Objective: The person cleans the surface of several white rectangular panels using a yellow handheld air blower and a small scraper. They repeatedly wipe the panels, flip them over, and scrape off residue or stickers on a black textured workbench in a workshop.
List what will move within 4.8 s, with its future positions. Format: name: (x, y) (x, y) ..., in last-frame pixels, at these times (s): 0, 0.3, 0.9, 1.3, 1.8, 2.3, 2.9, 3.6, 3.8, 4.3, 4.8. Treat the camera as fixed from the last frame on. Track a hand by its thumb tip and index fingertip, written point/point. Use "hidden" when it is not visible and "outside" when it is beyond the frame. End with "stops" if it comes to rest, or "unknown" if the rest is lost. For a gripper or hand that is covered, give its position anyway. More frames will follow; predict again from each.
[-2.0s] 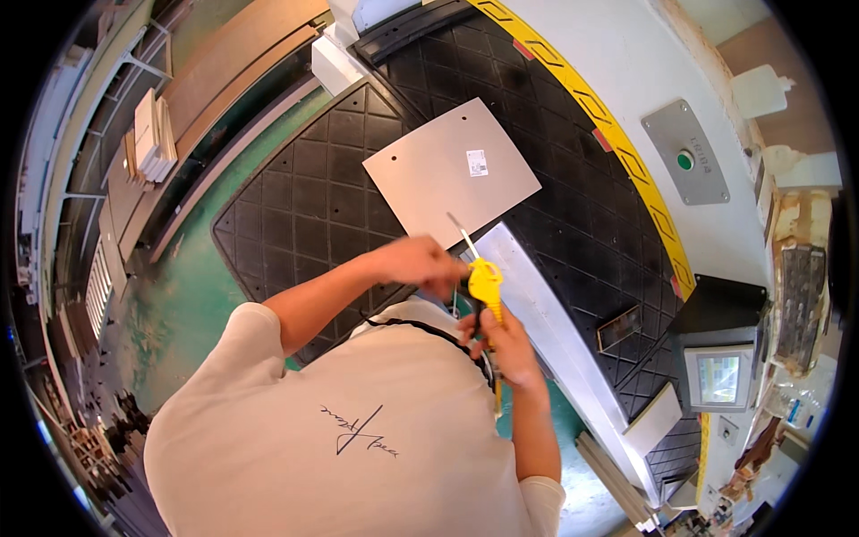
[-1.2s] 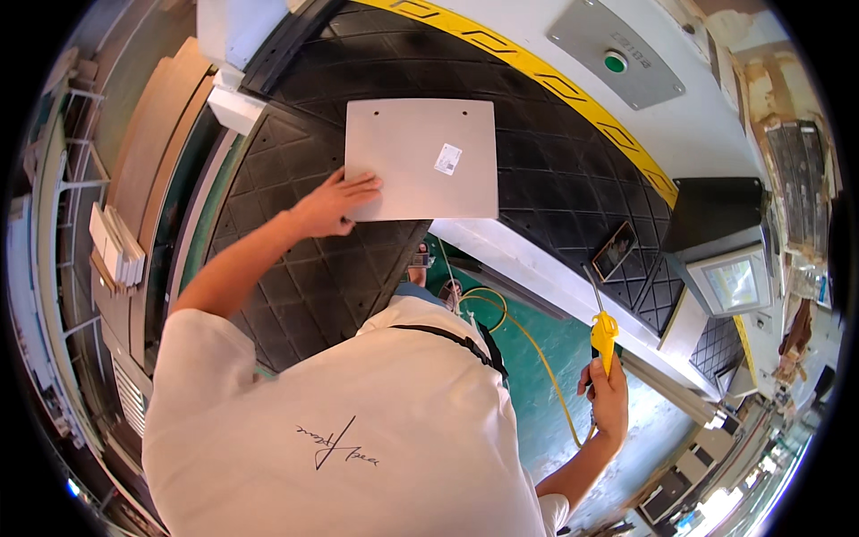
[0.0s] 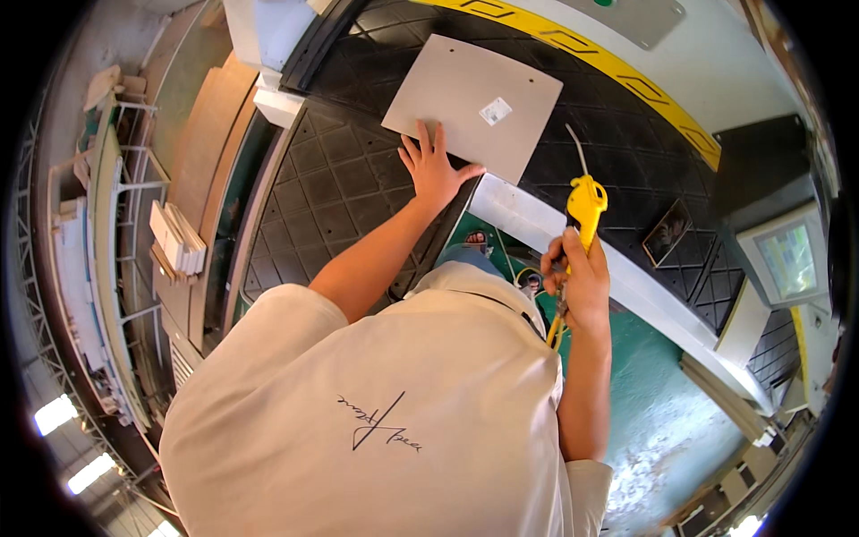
yellow air blow gun: (587, 205) (577, 262) (566, 215) (600, 127) (558, 267) (587, 379) (550, 424) (513, 421) (477, 443) (495, 430) (527, 431)
small square white panel: (472, 107) (476, 63) (474, 46) (476, 45) (478, 46) (478, 47) (490, 49) stops
left hand: (483, 167)/(439, 123) (484, 110)/(440, 69) (491, 78)/(450, 43) (492, 79)/(452, 48) (491, 78)/(451, 51) (478, 75)/(441, 50) (570, 190)/(570, 192) (499, 304)/(502, 287) (469, 306)/(467, 291) (483, 294)/(487, 286) (508, 327)/(516, 331)
right hand: (570, 229)/(563, 222) (551, 300)/(553, 258) (511, 270)/(525, 207) (534, 188)/(574, 116) (529, 301)/(542, 270) (558, 391)/(562, 379) (533, 443)/(535, 427) (496, 421)/(492, 422) (466, 436)/(464, 437) (477, 421)/(484, 408) (504, 420)/(514, 404)

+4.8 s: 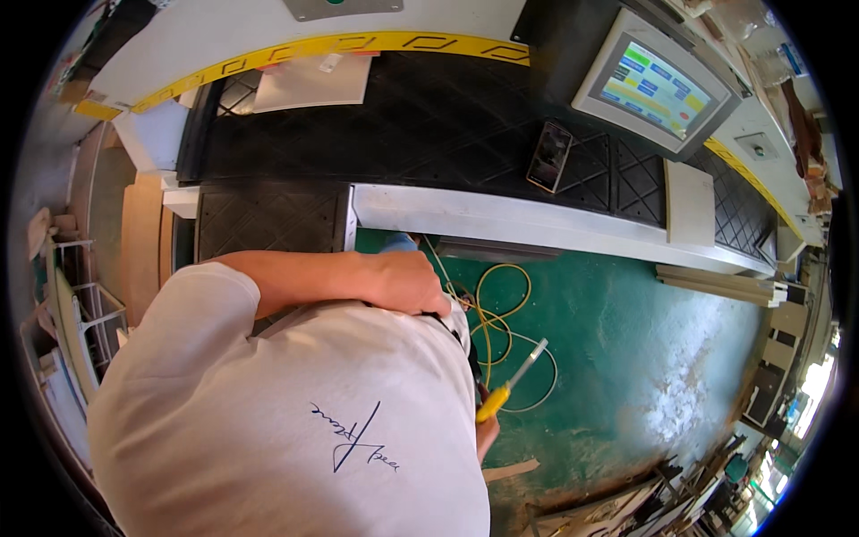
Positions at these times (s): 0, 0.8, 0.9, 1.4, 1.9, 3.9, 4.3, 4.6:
yellow air blow gun: (494, 401) (495, 340) (495, 345) (492, 349) (539, 348) (497, 322) (497, 299) (514, 263)
left hand: (416, 308)/(428, 308) (287, 360)/(298, 341) (283, 357)/(300, 340) (280, 348)/(301, 337) (359, 132)/(357, 118) (337, 109)/(314, 85) (337, 111)/(313, 87) (343, 124)/(319, 97)
right hand: (464, 399)/(469, 381) (475, 367)/(467, 335) (475, 375)/(465, 343) (475, 378)/(464, 347) (523, 373)/(517, 357) (512, 335)/(483, 341) (509, 312)/(488, 326) (520, 280)/(490, 270)

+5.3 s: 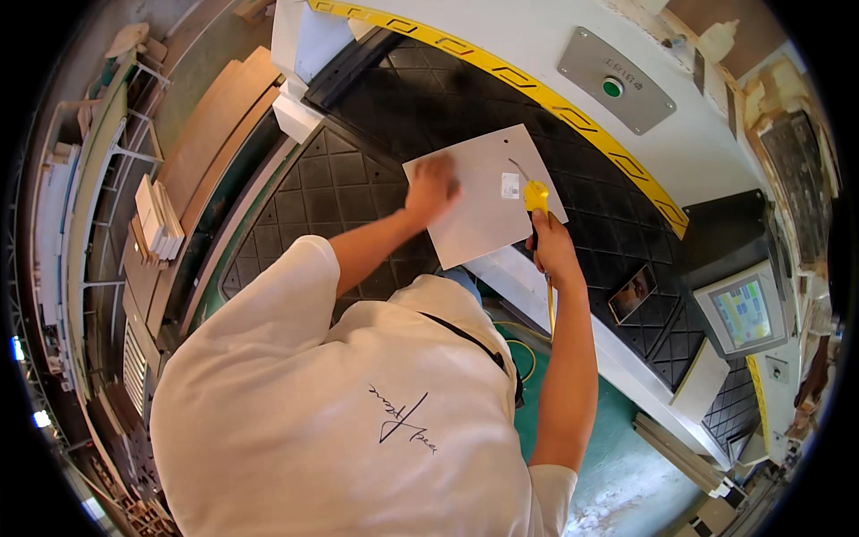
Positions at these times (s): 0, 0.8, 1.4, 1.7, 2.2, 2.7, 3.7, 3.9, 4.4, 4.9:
yellow air blow gun: (537, 199) (567, 208) (555, 342) (530, 400) (533, 416) (540, 459) (673, 419) (623, 433) (447, 402) (238, 313)
small square white panel: (485, 195) (491, 197) (492, 194) (497, 197) (505, 301) (565, 390) (699, 384) stops
left hand: (462, 191)/(458, 167) (422, 163)/(431, 144) (484, 251)/(503, 216) (466, 215)/(491, 187) (440, 262)/(454, 235) (562, 340)/(561, 344) (457, 387)/(450, 377) (445, 391)/(439, 385) (334, 412)/(340, 409) (261, 374)/(267, 373)
right hand: (543, 210)/(534, 227) (554, 217)/(550, 230) (554, 355)/(535, 352) (530, 414)/(509, 396) (519, 402)/(527, 383) (528, 441)/(541, 429) (672, 411)/(666, 404) (618, 425)/(612, 419) (438, 426)/(434, 407) (242, 320)/(237, 319)

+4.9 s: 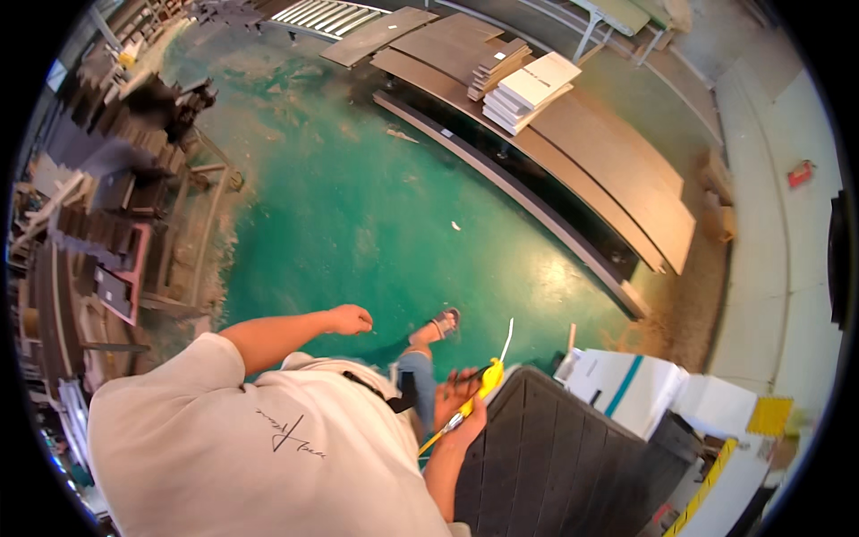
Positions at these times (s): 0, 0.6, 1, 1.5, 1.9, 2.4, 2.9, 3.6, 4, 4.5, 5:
yellow air blow gun: (487, 381) (556, 167) (545, 128) (531, 139) (501, 154) (488, 221) (421, 346) (432, 467) (455, 505) outside outside
long white printed panel: (538, 81) (538, 81) (542, 76) (538, 87) (520, 101) (584, 180) (536, 354) (526, 431) (506, 473) (514, 531) (541, 519)
stack of long white panels: (533, 90) (533, 90) (539, 83) (535, 95) (513, 110) (577, 192) (528, 352) (537, 398) stops
left hand: (370, 327)/(370, 325) (450, 129)/(447, 133) (511, 98)/(499, 92) (500, 106)/(489, 102) (508, 101)/(497, 112) (583, 171)/(576, 191) (578, 369)/(560, 354) (546, 424)/(571, 409) (524, 439)/(531, 423) (558, 512)/(550, 500) (552, 511)/(563, 501)
right hand: (481, 394)/(476, 371) (544, 166)/(544, 172) (537, 127)/(538, 129) (518, 132)/(519, 137) (491, 144)/(494, 155) (490, 204)/(497, 232) (440, 324)/(435, 330) (436, 451)/(437, 448) (442, 490)/(441, 492) (459, 536)/(464, 534) outside

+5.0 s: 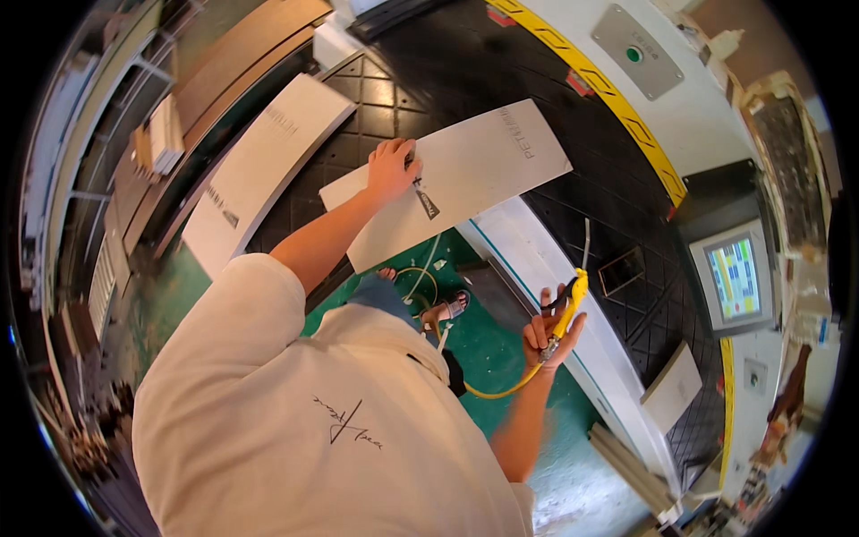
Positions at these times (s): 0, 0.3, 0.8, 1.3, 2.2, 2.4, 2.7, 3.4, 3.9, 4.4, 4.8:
yellow air blow gun: (574, 293) (482, 315) (602, 237) (477, 210) (339, 206) (299, 210) (337, 190) (374, 209) (508, 239) (507, 210) (507, 212)
long white printed panel: (450, 175) (450, 179) (472, 175) (461, 174) (464, 165) (464, 165) (464, 165) (462, 168) (467, 189) (462, 182) (468, 179)
small metal scraper blade: hidden hidden hidden hidden hidden hidden hidden (494, 162) (367, 156) (352, 153) (358, 195)
left hand: (417, 160)/(413, 145) (362, 197)/(345, 175) (380, 173)/(374, 151) (348, 155)/(349, 153) (388, 219)/(393, 215) (338, 209)/(346, 208) (372, 200)/(375, 194) (386, 236)/(383, 214) (489, 247)/(488, 215) (487, 215)/(484, 193) (489, 209)/(481, 189)
right hand: (576, 310)/(556, 286) (512, 322)/(497, 327) (586, 242)/(575, 250) (484, 214)/(478, 218) (592, 139)/(606, 117) (698, 86)/(711, 64) (658, 99)/(666, 96) (498, 170)/(500, 164) (375, 157)/(370, 150) (353, 154)/(350, 152) (368, 194)/(359, 196)

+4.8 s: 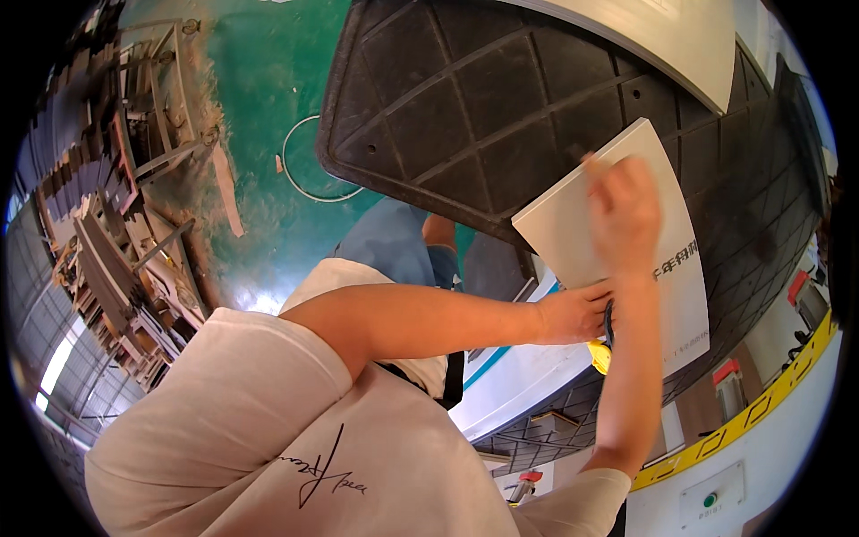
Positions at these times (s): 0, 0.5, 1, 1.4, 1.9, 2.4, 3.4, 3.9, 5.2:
yellow air blow gun: (599, 356) (604, 354) (620, 361) (612, 355) (611, 359) (613, 359) (641, 318) (694, 264) (696, 267)
long white printed panel: (624, 242) (623, 244) (631, 248) (619, 240) (622, 248) (633, 252) (591, 234) (589, 245) (590, 244)
small metal scraper blade: (585, 158) (609, 151) (520, 224) (665, 123) (655, 122) (669, 213) (662, 325) (696, 328) (622, 349)
left hand: (598, 324)/(621, 309) (606, 321)/(624, 307) (600, 296)/(627, 291) (603, 322)/(623, 307) (601, 326)/(620, 308) (620, 316)/(641, 303) (579, 320)/(631, 309) (625, 290)/(666, 272) (630, 275)/(669, 270)
right hand: (592, 179)/(583, 164) (599, 184)/(597, 169) (536, 243)/(529, 221) (670, 138)/(669, 131) (662, 129)/(664, 119) (510, 242)/(500, 227) (656, 326)/(665, 322) (688, 335)/(690, 333) (610, 356)/(618, 353)

